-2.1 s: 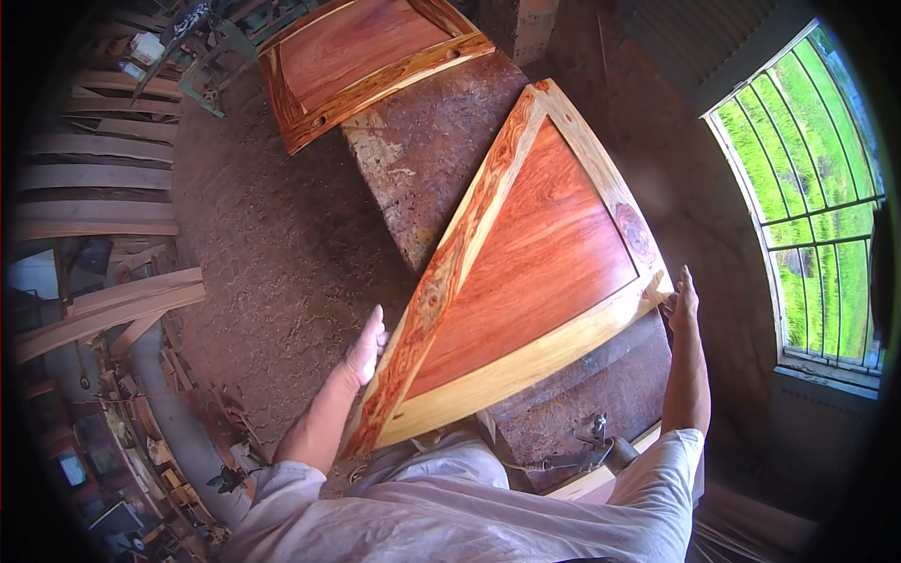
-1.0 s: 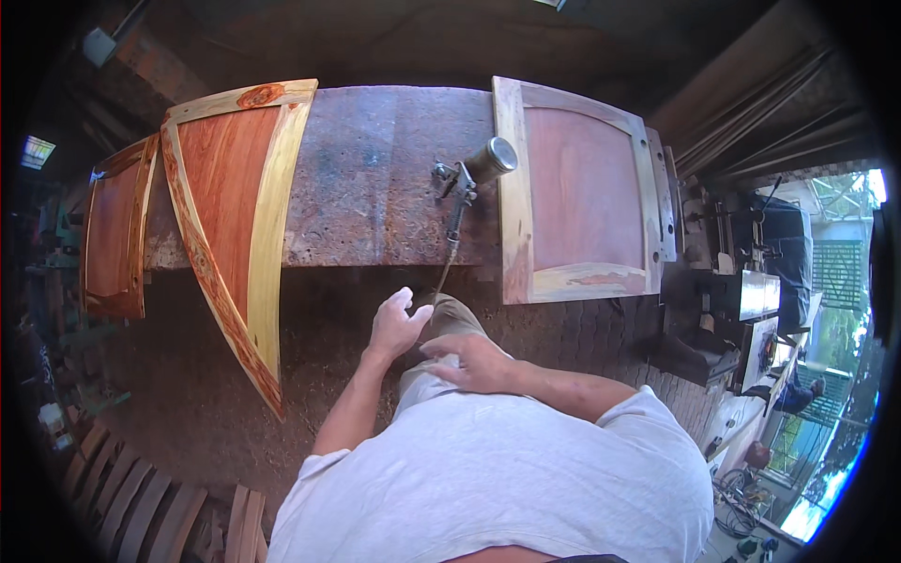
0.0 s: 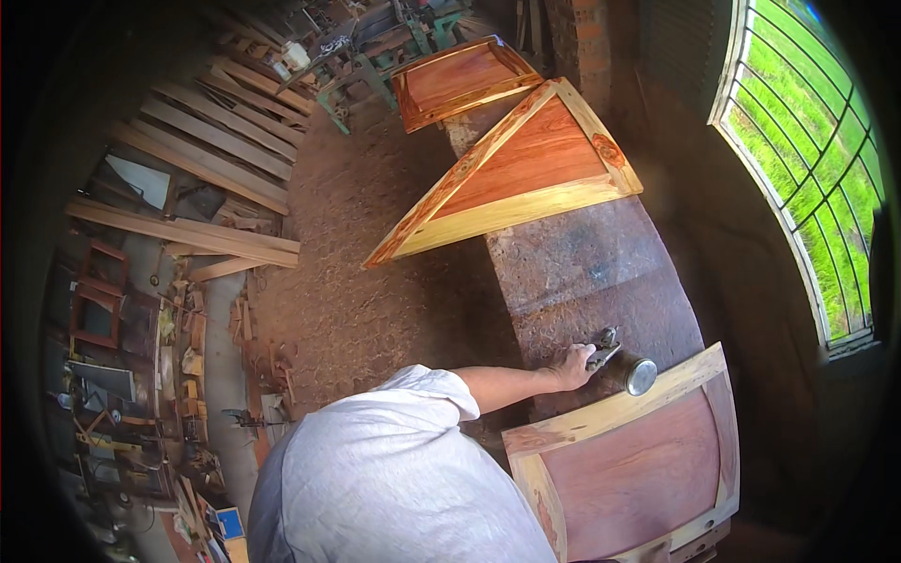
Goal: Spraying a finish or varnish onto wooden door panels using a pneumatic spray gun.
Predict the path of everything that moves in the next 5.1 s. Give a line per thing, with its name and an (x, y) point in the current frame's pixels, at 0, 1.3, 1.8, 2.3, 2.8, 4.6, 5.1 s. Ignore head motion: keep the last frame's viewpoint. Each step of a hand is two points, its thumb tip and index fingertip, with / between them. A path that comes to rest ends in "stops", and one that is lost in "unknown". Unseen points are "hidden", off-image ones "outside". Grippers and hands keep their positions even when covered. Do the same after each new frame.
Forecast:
rectangular pale-framed wooden door panel: (631, 472) (628, 393) (619, 384) (626, 381) stops
metal spray gun with cup: (615, 360) (442, 317) (418, 329) (405, 336) (422, 497) outside outside
yellowish air hose: hidden hidden hidden (325, 428) (340, 508) hidden outside
left hand: (597, 362)/(591, 355) (439, 322)/(439, 327) (419, 352)/(419, 360) (416, 358)/(415, 366) (421, 491)/(412, 495) (446, 538)/(440, 538) outside
right hand: (669, 513)/(675, 517) (616, 484)/(633, 501) (547, 468)/(580, 465) (488, 484)/(512, 477) (490, 552)/(477, 551) outside outside/(484, 556)

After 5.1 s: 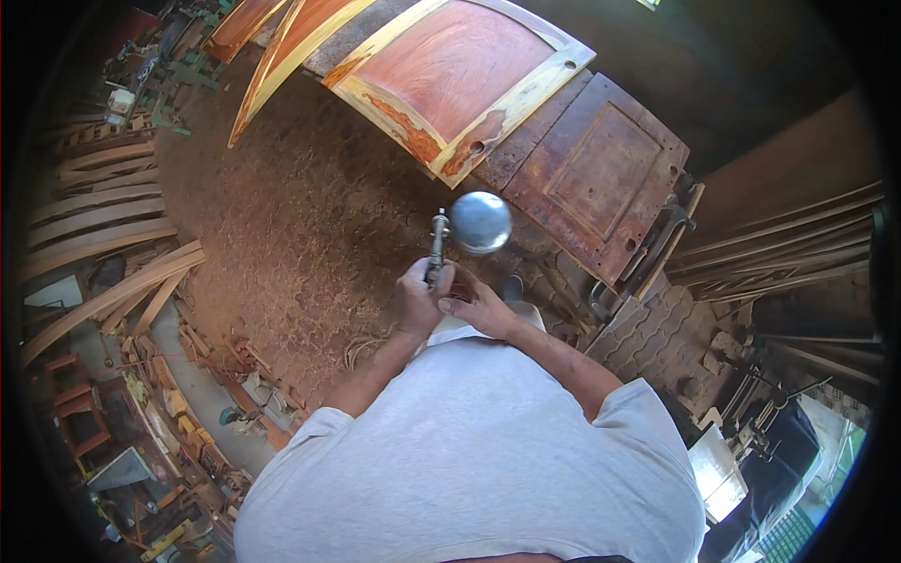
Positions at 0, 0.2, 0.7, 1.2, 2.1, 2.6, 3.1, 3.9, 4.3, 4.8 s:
metal spray gun with cup: (459, 236) (483, 261) (500, 228) (620, 120) (571, 146) (593, 103) (635, 89) (567, 142) (450, 140) (348, 59)
yellowish air hose: (360, 352) (350, 364) (446, 353) (534, 272) (565, 316) (547, 285) (548, 274) (479, 318) (455, 320) (381, 237)
left hand: (448, 266)/(442, 273) (463, 304)/(453, 288) (426, 365)/(417, 359) (390, 362)/(380, 365) (393, 364)/(383, 369) (406, 358)/(397, 362) (416, 347)/(406, 350) (350, 312)/(345, 309) (354, 318)/(349, 315) (334, 300)/(327, 303)
right hand: (443, 304)/(447, 269) (441, 288)/(448, 275) (475, 247)/(471, 253) (593, 128)/(590, 138) (562, 178)/(562, 184) (579, 125)/(579, 131) (618, 102)/(616, 113) (538, 169)/(543, 171) (445, 183)/(455, 188) (348, 91)/(361, 88)

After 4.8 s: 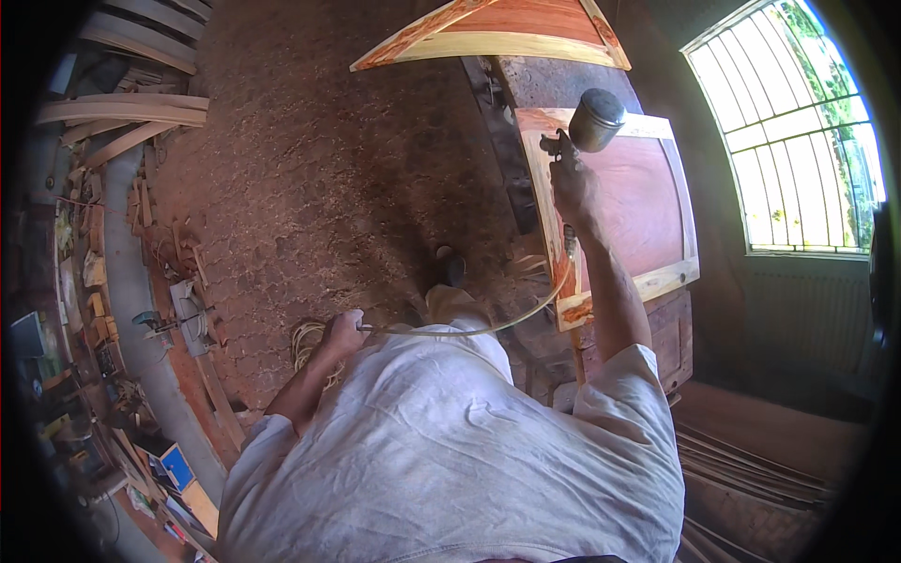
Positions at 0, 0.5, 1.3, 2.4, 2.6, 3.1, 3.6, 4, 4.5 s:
metal spray gun with cup: (577, 138) (595, 203) (621, 291) (637, 186) (668, 175) (703, 161) (724, 249) (719, 250) (706, 176)
yellowish air hose: (479, 332) (473, 351) (435, 388) (488, 307) (516, 264) (573, 260) (577, 311) (565, 327) (560, 275)
left hand: (367, 329)/(357, 327) (370, 281)/(370, 276) (350, 289)/(353, 283) (379, 267)/(366, 258) (386, 264)/(370, 258) (423, 262)/(410, 255) (437, 253)/(427, 242) (432, 260)/(423, 248) (409, 266)/(399, 254)
right hand: (552, 170)/(558, 172) (571, 233)/(573, 234) (586, 305)/(592, 309) (618, 194)/(614, 199) (650, 173)/(645, 177) (684, 164)/(680, 177) (706, 251)/(703, 263) (699, 255)/(702, 271) (687, 177)/(682, 188)

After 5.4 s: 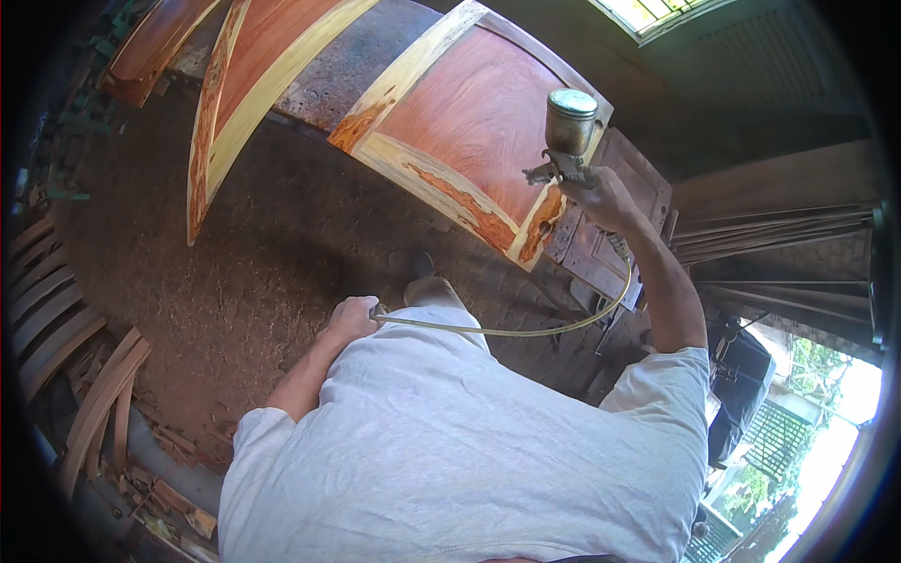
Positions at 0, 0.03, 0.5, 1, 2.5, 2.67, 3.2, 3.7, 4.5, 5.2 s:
metal spray gun with cup: (563, 148) (571, 156) (622, 154) (597, 35) (481, 36) (425, 28) outside outside (334, 37) outside
yellowish air hose: (521, 334) (522, 340) (516, 329) (505, 229) (380, 137) (333, 122) (298, 94) (329, 68) (229, 105) (320, 64)
left hand: (384, 319)/(371, 314) (384, 319)/(372, 314) (380, 312)/(368, 307) (363, 294)/(350, 293) (394, 105)/(382, 71) (400, 82)/(400, 60) (367, 18)/(363, 31) outside (321, 45)/(316, 53) outside
right hand: (564, 185)/(571, 193) (569, 194)/(576, 202) (603, 179)/(606, 187) (583, 51)/(583, 61) (444, 48)/(458, 41) (382, 47)/(411, 25) (348, 55)/(341, 59) (379, 16)/(372, 15) (278, 91)/(275, 97) (334, 197)/(342, 201)

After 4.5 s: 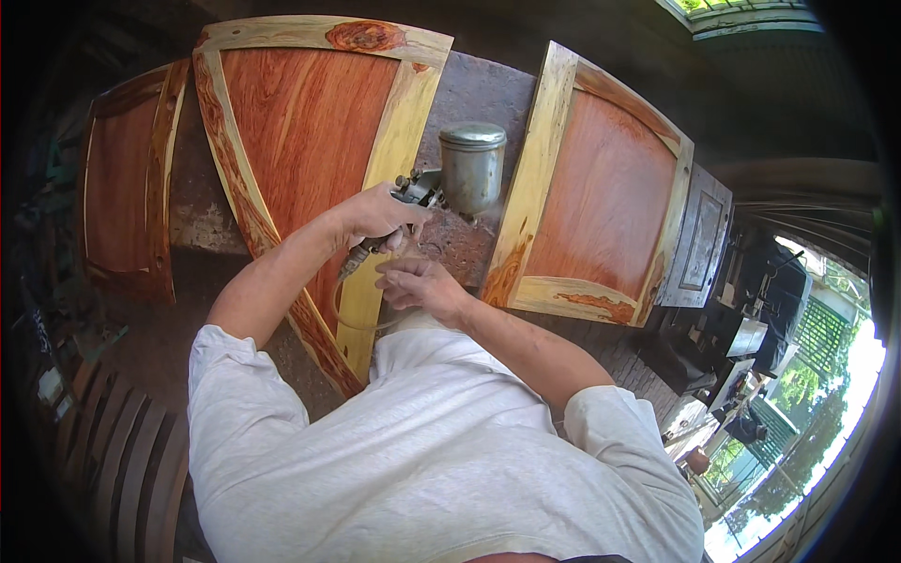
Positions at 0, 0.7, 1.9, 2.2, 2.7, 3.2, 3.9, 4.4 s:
metal spray gun with cup: (439, 183) (507, 32) (481, 236) (463, 296) (566, 69) (529, 326) (684, 360) (708, 345)
yellowish air hose: (352, 321) (418, 204) (447, 387) (363, 462) (454, 298) (459, 472) (696, 446) (719, 431)
left hand: (432, 205)/(425, 211) (509, 59)/(501, 75) (466, 283)/(449, 286) (438, 325)/(425, 327) (543, 113)/(526, 119) (511, 360)/(501, 363) (679, 372)/(675, 372) (703, 359)/(698, 361)
right hand: (394, 268)/(383, 265) (501, 344)/(499, 335) (550, 359)/(547, 356) (546, 382)/(543, 383) (543, 401)/(539, 396) (545, 413)/(542, 411) (655, 388)/(651, 386) (655, 403)/(651, 402)

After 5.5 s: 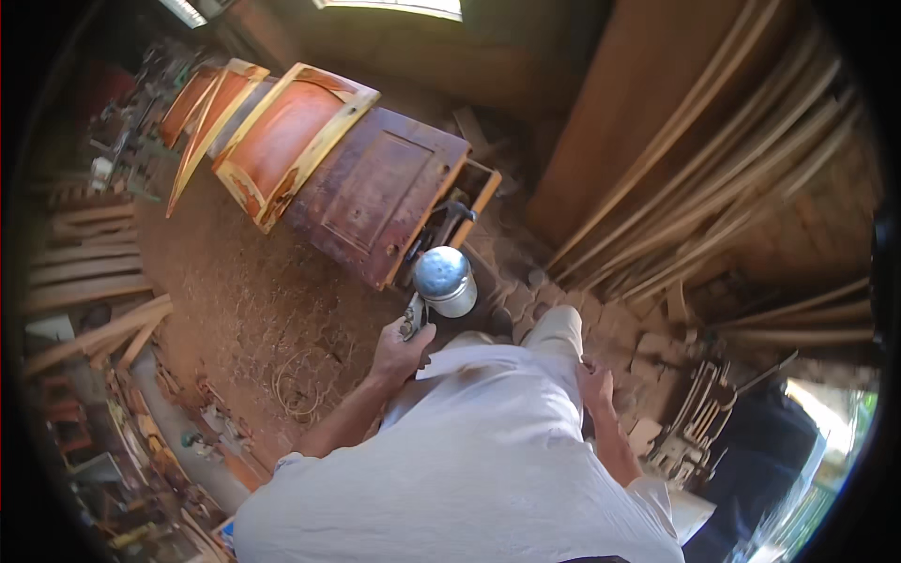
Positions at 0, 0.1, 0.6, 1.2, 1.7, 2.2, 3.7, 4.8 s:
metal spray gun with cup: (434, 293) (438, 265) (410, 149) (411, 54) (348, 42) (326, 37) (387, 59) (324, 39)
yellowish air hose: (298, 387) (295, 377) (262, 326) (491, 137) (427, 90) (384, 74) (466, 86) (377, 79)
left hand: (433, 326)/(429, 334) (439, 308)/(434, 313) (447, 210)/(412, 200) (435, 337)/(421, 347) (437, 212)/(424, 230) (424, 152)/(421, 170) (450, 197)/(433, 219) (412, 152)/(402, 173)
right hand: (578, 359)/(582, 352) (551, 326)/(554, 312) (403, 185)/(399, 194) (421, 62)/(425, 68) (354, 53)/(359, 58) (325, 48)/(332, 54) (401, 60)/(404, 67) (321, 50)/(329, 56)

